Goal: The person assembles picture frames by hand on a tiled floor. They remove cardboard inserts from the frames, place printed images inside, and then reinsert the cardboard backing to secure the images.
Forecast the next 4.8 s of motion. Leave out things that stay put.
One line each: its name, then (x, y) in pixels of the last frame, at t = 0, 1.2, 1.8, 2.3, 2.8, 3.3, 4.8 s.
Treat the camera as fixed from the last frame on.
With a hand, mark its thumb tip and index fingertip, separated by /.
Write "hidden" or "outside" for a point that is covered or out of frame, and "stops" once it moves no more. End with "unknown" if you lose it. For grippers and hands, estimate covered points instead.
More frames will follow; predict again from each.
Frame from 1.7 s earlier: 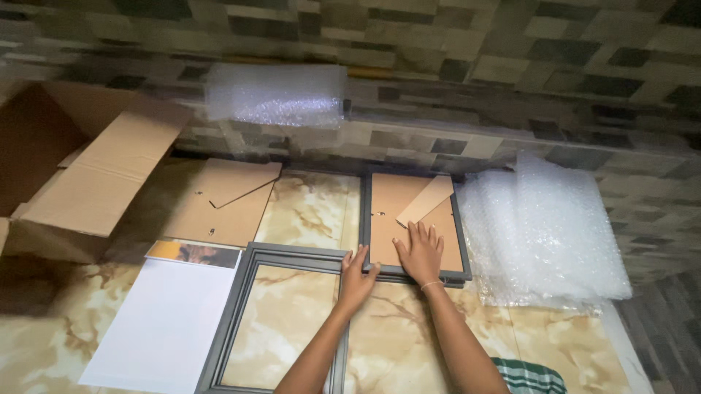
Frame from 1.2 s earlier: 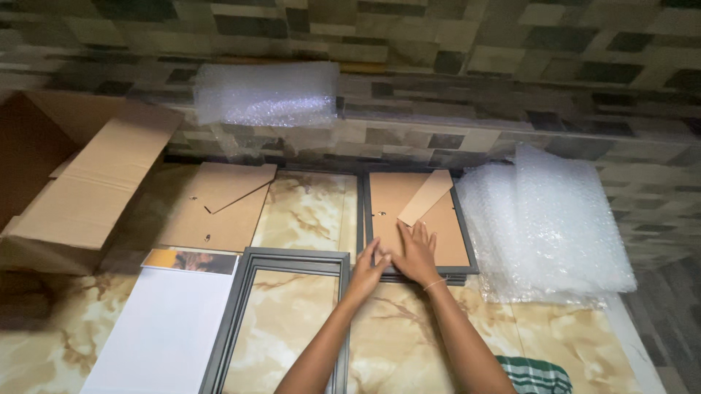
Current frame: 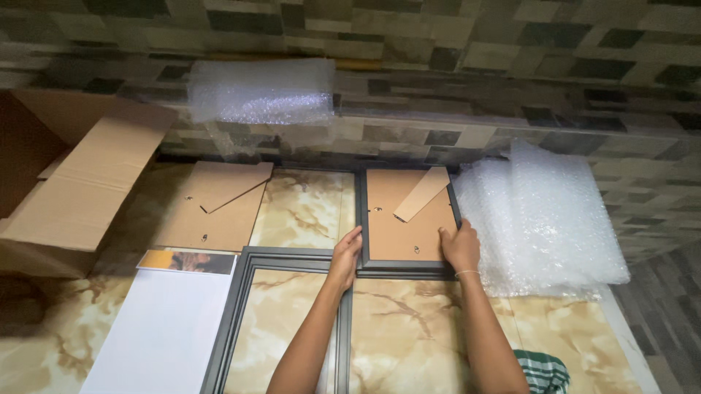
gray picture frame: (409, 218) (382, 256) stops
brown backing board with stand: (409, 214) (381, 255) stops
left hand: (361, 237)/(358, 225) (328, 289)/(326, 272) (330, 284)/(333, 275) (333, 285)/(335, 275) (335, 282)/(338, 275) (340, 278)/(343, 274) (335, 266)/(333, 260)
right hand: (441, 228)/(462, 220) (390, 262)/(397, 248) (361, 259)/(364, 247) (364, 252)/(370, 247) (363, 252)/(370, 247) (363, 257)/(366, 247) (339, 249)/(342, 246)

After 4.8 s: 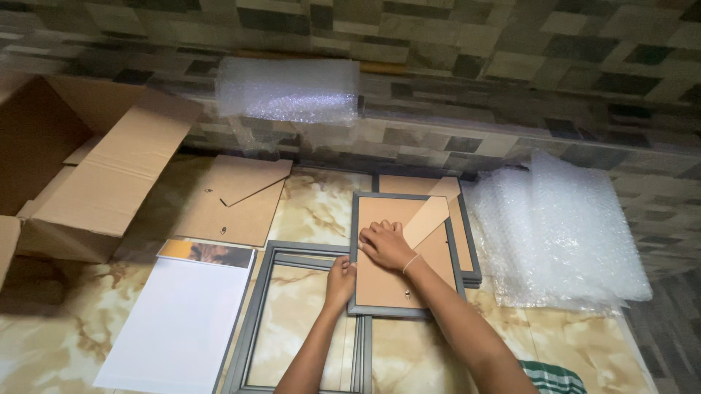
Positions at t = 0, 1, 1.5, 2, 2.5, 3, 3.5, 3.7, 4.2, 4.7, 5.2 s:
left hand: (354, 263)/(352, 257) (358, 254)/(358, 239) (362, 243)/(356, 243) (360, 241)/(360, 242) (360, 242)/(361, 242) (357, 244)/(357, 242) (360, 247)/(358, 243) (359, 247)/(359, 242) (354, 246)/(357, 243) stops

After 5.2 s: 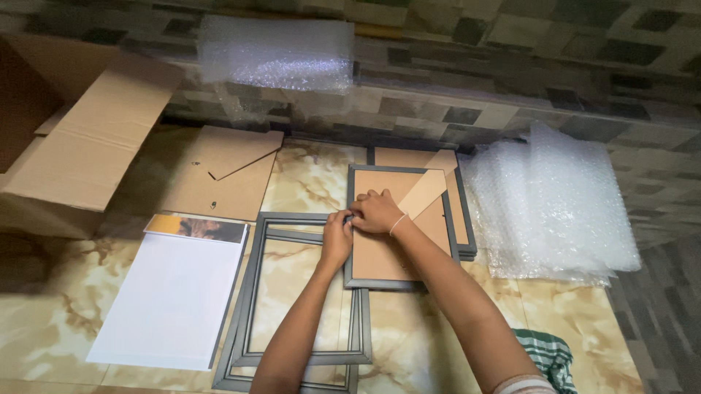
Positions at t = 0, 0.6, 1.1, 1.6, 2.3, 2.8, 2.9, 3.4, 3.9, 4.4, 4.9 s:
brown backing board with stand: (401, 224) (403, 223) (407, 220) (392, 218) (393, 218) (365, 234) (344, 238) (245, 222) (223, 172) (238, 174) (219, 170)
left hand: (347, 222)/(350, 212) (350, 223)/(358, 217) (374, 218)/(363, 219) (353, 214)/(352, 213) (344, 210)/(343, 212) (315, 232)/(316, 225) (295, 241)/(295, 229) (183, 233)/(189, 221) (170, 200)/(178, 208) (200, 204)/(201, 198) (184, 235)/(188, 218)
right hand: (353, 220)/(358, 217) (358, 217)/(363, 214) (437, 207)/(438, 197) (448, 212)/(445, 204) (437, 219)/(438, 196) (405, 227)/(403, 210) (386, 229)/(384, 209) (300, 236)/(307, 220) (269, 184)/(276, 174) (268, 187)/(272, 178) (236, 227)/(246, 204)

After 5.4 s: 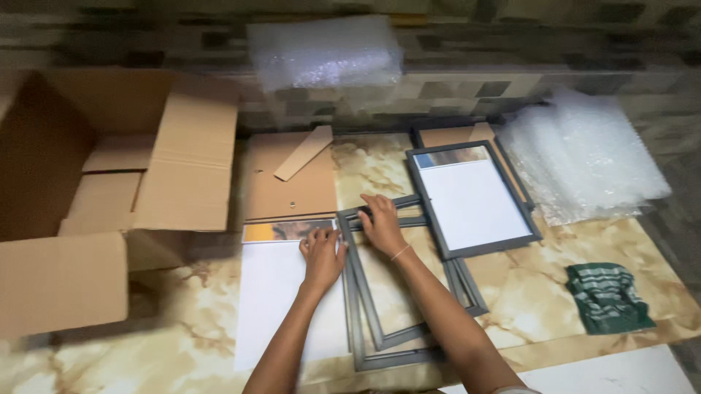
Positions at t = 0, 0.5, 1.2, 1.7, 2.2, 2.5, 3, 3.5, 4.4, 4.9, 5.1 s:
folded print with white back: (470, 197) (478, 199) (474, 198) (487, 183) (466, 208) (421, 255) (317, 297) (295, 288) stops
left hand: (346, 245)/(341, 235) (436, 242)/(424, 234) (434, 241)/(424, 228) (472, 202)/(443, 195) (431, 223)/(425, 217) (388, 284)/(372, 275) (272, 318)/(256, 301) (271, 304)/(256, 286) (354, 304)/(345, 285) (445, 230)/(446, 233) (450, 230)/(446, 231)
right hand: (362, 214)/(362, 196) (470, 214)/(472, 201) (466, 176)/(466, 165) (495, 155)/(498, 139) (510, 189)/(522, 169) (465, 240)/(465, 217) (362, 285)/(362, 260) (332, 286)/(336, 264) (444, 255)/(452, 233) (464, 258)/(468, 238) (473, 259)/(476, 235)

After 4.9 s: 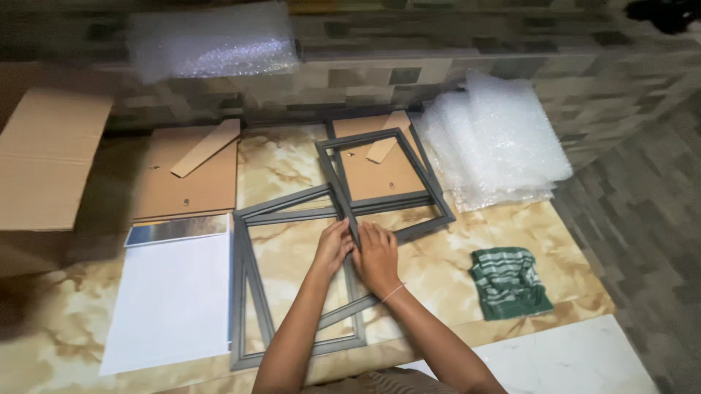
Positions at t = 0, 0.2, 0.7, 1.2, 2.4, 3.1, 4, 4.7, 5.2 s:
left hand: (350, 220)/(354, 224) (357, 221)/(356, 222) (361, 219)/(360, 219) (362, 221)/(361, 213) (356, 225)/(355, 215) (357, 227)/(355, 217) (355, 226)/(354, 216) (354, 223)/(352, 219) (414, 239)/(396, 207)
right hand: (355, 248)/(360, 227) (362, 249)/(365, 224) (380, 255)/(381, 210) (376, 250)/(377, 213) (427, 174)/(435, 172) (410, 162)/(420, 164) (427, 170)/(437, 174) (438, 196)/(434, 201) (441, 195)/(432, 200)

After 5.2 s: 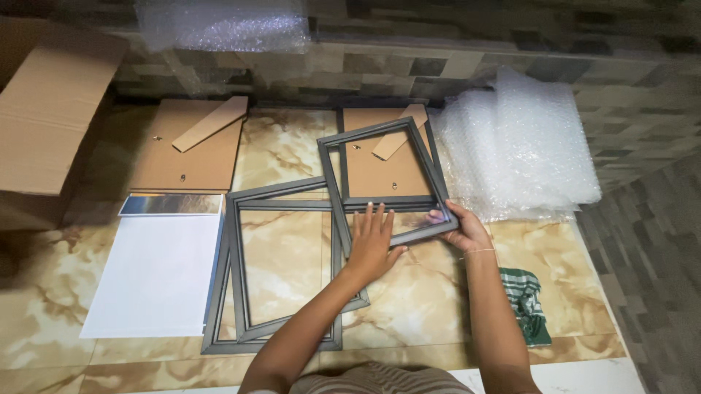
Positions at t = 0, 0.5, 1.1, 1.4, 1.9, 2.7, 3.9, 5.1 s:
gray picture frame: (386, 185) (386, 185) (386, 185) (385, 187) (384, 188) (392, 169) (288, 271) (271, 267)
clear glass pane: (386, 183) (386, 183) (386, 183) (385, 183) (384, 182) (417, 177) (336, 156) (282, 146)
left hand: (406, 249)/(391, 212) (404, 235)/(402, 212) (406, 226)/(412, 215) (409, 222)/(415, 213) (405, 234)/(410, 218) (348, 182)/(339, 175) (307, 208)/(306, 196) (225, 265)/(233, 247)
right hand: (447, 202)/(437, 206) (447, 203)/(437, 207) (445, 201)/(436, 205) (446, 204)/(444, 204) (438, 205)/(432, 197) (480, 229)/(471, 216) (386, 207)/(381, 195) (316, 166)/(317, 165)

